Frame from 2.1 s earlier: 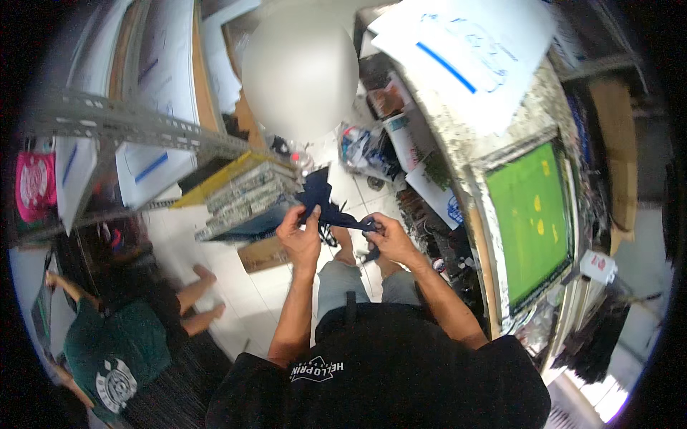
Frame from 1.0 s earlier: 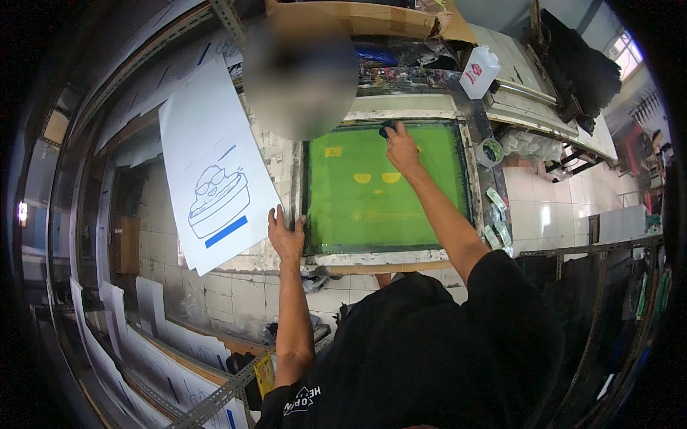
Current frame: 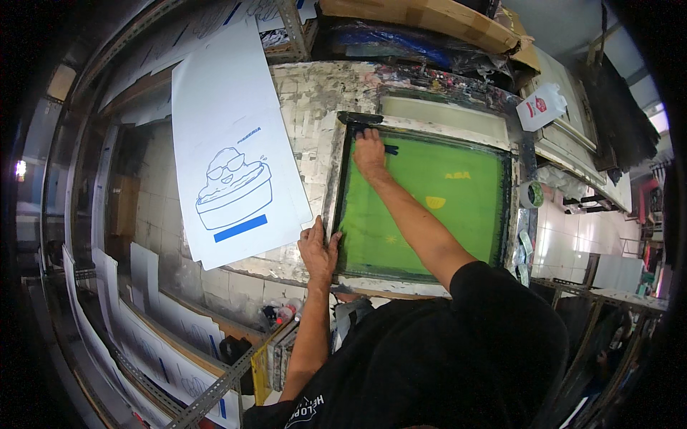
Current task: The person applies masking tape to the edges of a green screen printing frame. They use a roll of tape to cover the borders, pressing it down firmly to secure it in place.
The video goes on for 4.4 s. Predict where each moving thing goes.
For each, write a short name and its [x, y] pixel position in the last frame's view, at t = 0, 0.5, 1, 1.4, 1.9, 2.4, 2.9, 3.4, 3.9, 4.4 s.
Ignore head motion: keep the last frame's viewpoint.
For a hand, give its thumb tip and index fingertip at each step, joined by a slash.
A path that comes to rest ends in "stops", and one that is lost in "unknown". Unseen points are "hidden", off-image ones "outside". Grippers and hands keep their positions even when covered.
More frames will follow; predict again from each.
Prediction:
dark navy cloth rag: [365, 135] [376, 137] [485, 154] [478, 162] [364, 139] [493, 158] [493, 152] [498, 159] [490, 150] [405, 260]
left hand: [338, 235]/[319, 218] [336, 236]/[318, 220] [332, 235]/[315, 221] [335, 236]/[317, 220] [334, 236]/[317, 221] [332, 234]/[314, 221] [315, 237]/[299, 222] [346, 264]/[329, 247] [353, 287]/[331, 254] [357, 283]/[318, 249]
right hand: [358, 145]/[360, 138] [357, 140]/[357, 132] [482, 156]/[485, 152] [467, 157]/[471, 149] [347, 147]/[347, 140] [487, 162]/[488, 159] [490, 158]/[497, 146] [513, 175]/[522, 167] [481, 158]/[495, 146] [415, 262]/[409, 257]

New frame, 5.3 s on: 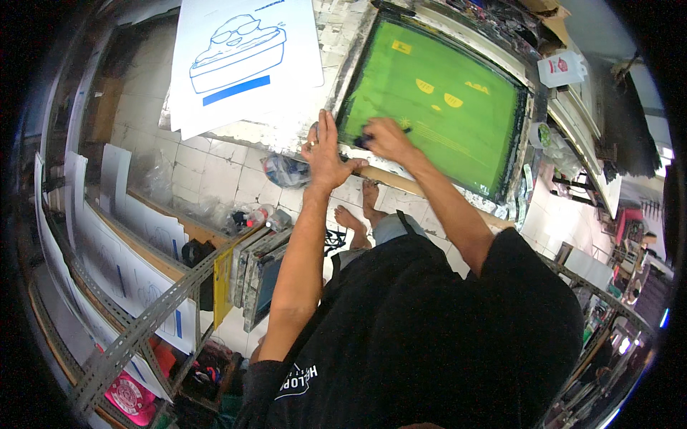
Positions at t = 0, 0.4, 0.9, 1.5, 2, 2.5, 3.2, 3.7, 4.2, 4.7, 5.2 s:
dark navy cloth rag: [363, 139] [415, 157] [485, 186] [415, 157] [383, 144] [481, 186] [520, 130] [513, 105] [472, 35] [490, 29] [525, 158]
green screen printing frame: [437, 105] [437, 105] [437, 105] [437, 105] [437, 105] [437, 105] [433, 109] [414, 112] [402, 106] [429, 101] [447, 96]
left hand: [365, 166]/[327, 114] [357, 163]/[323, 115] [358, 164]/[325, 114] [362, 165]/[326, 115] [358, 162]/[324, 114] [353, 162]/[321, 113] [337, 160]/[302, 121] [300, 178]/[284, 174] [379, 222]/[364, 208] [436, 217]/[437, 215] [396, 144]/[397, 137]
right hand: [373, 142]/[366, 136] [425, 159]/[421, 154] [491, 189]/[488, 185] [422, 165]/[424, 157] [390, 145]/[389, 141] [485, 187]/[484, 181] [513, 131]/[522, 133] [499, 113]/[513, 106] [460, 44]/[468, 30] [471, 30]/[478, 22] [508, 162]/[523, 145]

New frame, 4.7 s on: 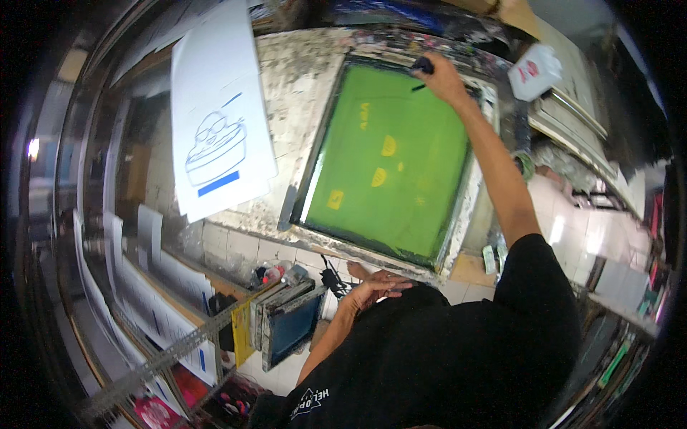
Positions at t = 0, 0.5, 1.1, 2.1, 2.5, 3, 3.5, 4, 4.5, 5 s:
dark navy cloth rag: [422, 66] [484, 208] [487, 225] stops
roll of clear tape: [523, 165] [523, 165] [510, 164] [427, 174] [400, 184] [388, 175] [484, 205] [502, 198] [520, 357] [545, 186]
left hand: [394, 284]/[405, 278] [334, 226]/[337, 219] [329, 194]/[327, 178] [318, 136]/[325, 130] [379, 172]/[379, 172] [354, 157]/[350, 159] [321, 146]/[316, 148] [255, 143]/[256, 139] [85, 225]/[89, 211] [98, 216]/[96, 199]
right hand: [412, 72]/[420, 58] [478, 214]/[496, 189] [509, 179]/[514, 172] [412, 196]/[429, 170] [391, 208]/[402, 173] [406, 195]/[410, 169] [485, 209]/[494, 194] [498, 198]/[506, 190] outside [544, 198]/[565, 206]

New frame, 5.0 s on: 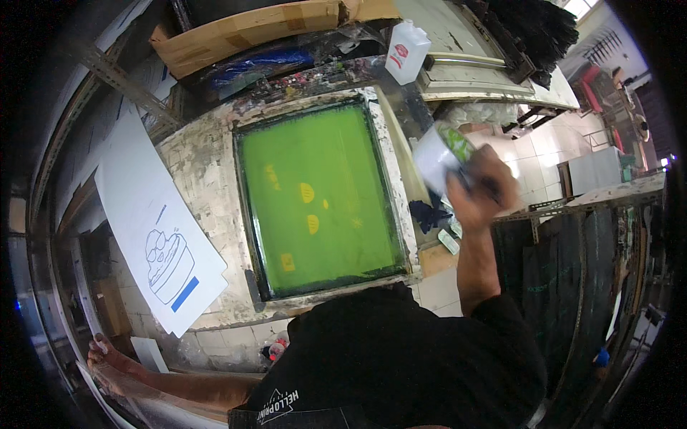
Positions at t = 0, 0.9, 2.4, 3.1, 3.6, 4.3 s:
dark navy cloth rag: [426, 214] [426, 214] hidden hidden [415, 210] [321, 117]
roll of clear tape: [444, 157] [429, 165] stops
strip of clear tape: [182, 408] [176, 357] [297, 121] [302, 115] [290, 117] [290, 117]
left hand: [101, 367]/[93, 354] [90, 331]/[88, 318] [240, 146]/[224, 137] [238, 144]/[213, 135] [234, 192]/[213, 184] [241, 192]/[225, 189]
right hand: [449, 168]/[470, 163] [377, 304]/[364, 295] [353, 115]/[364, 98] [364, 115]/[377, 100] [421, 229]/[418, 214] [331, 131]/[328, 120]

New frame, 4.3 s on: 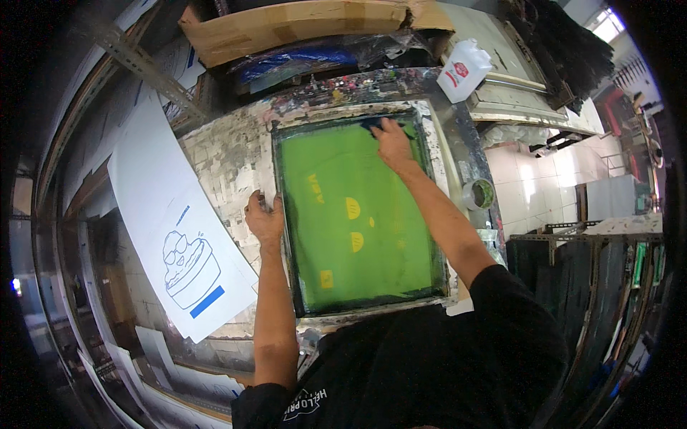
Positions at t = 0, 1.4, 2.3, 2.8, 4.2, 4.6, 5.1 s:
dark navy cloth rag: [374, 125] [358, 127] [288, 139] [303, 134] [476, 255] [474, 271] [474, 271]
roll of clear tape: [479, 194] [479, 194] [479, 194] [479, 194] [479, 194] [478, 194] [415, 221]
left hand: [279, 197]/[260, 192] [279, 201]/[262, 192] [284, 200]/[268, 189] [282, 199]/[266, 190] [278, 214]/[255, 185] [283, 245]/[257, 224] [367, 236]/[355, 213]
right hand: [380, 141]/[378, 129] [359, 139]/[358, 130] [282, 147]/[286, 144] [288, 152]/[288, 146] [478, 246]/[478, 243] [475, 218]/[478, 208] [427, 235]/[422, 220]

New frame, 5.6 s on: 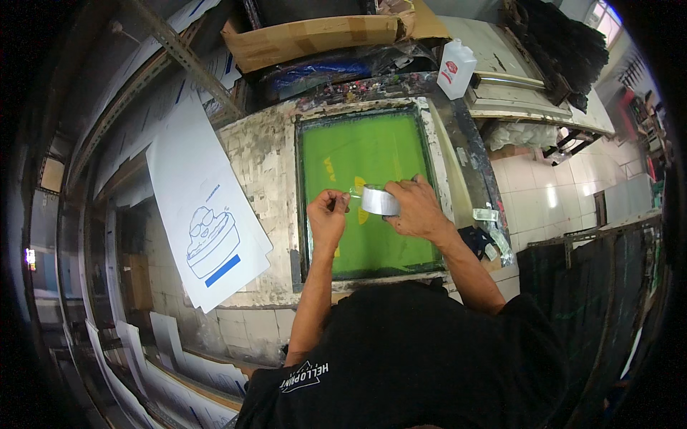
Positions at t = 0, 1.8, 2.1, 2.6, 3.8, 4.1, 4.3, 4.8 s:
roll of clear tape: [379, 199] [512, 265] [490, 180] [476, 183] [482, 186] stops
strip of clear tape: hidden hidden [189, 373] [200, 367] [363, 117] [360, 120] stops
left hand: [347, 196]/[346, 200] [102, 316]/[100, 307] [113, 312]/[107, 301] [119, 318]/[115, 305] [301, 131]/[289, 120] [298, 136]/[286, 122] stops
right hand: [389, 219]/[391, 194] [556, 332]/[541, 342] [506, 188]/[522, 195] [465, 190]/[479, 175] [420, 117]/[432, 103] [413, 120]/[426, 107] [411, 119]/[425, 104] [412, 117]/[429, 102]

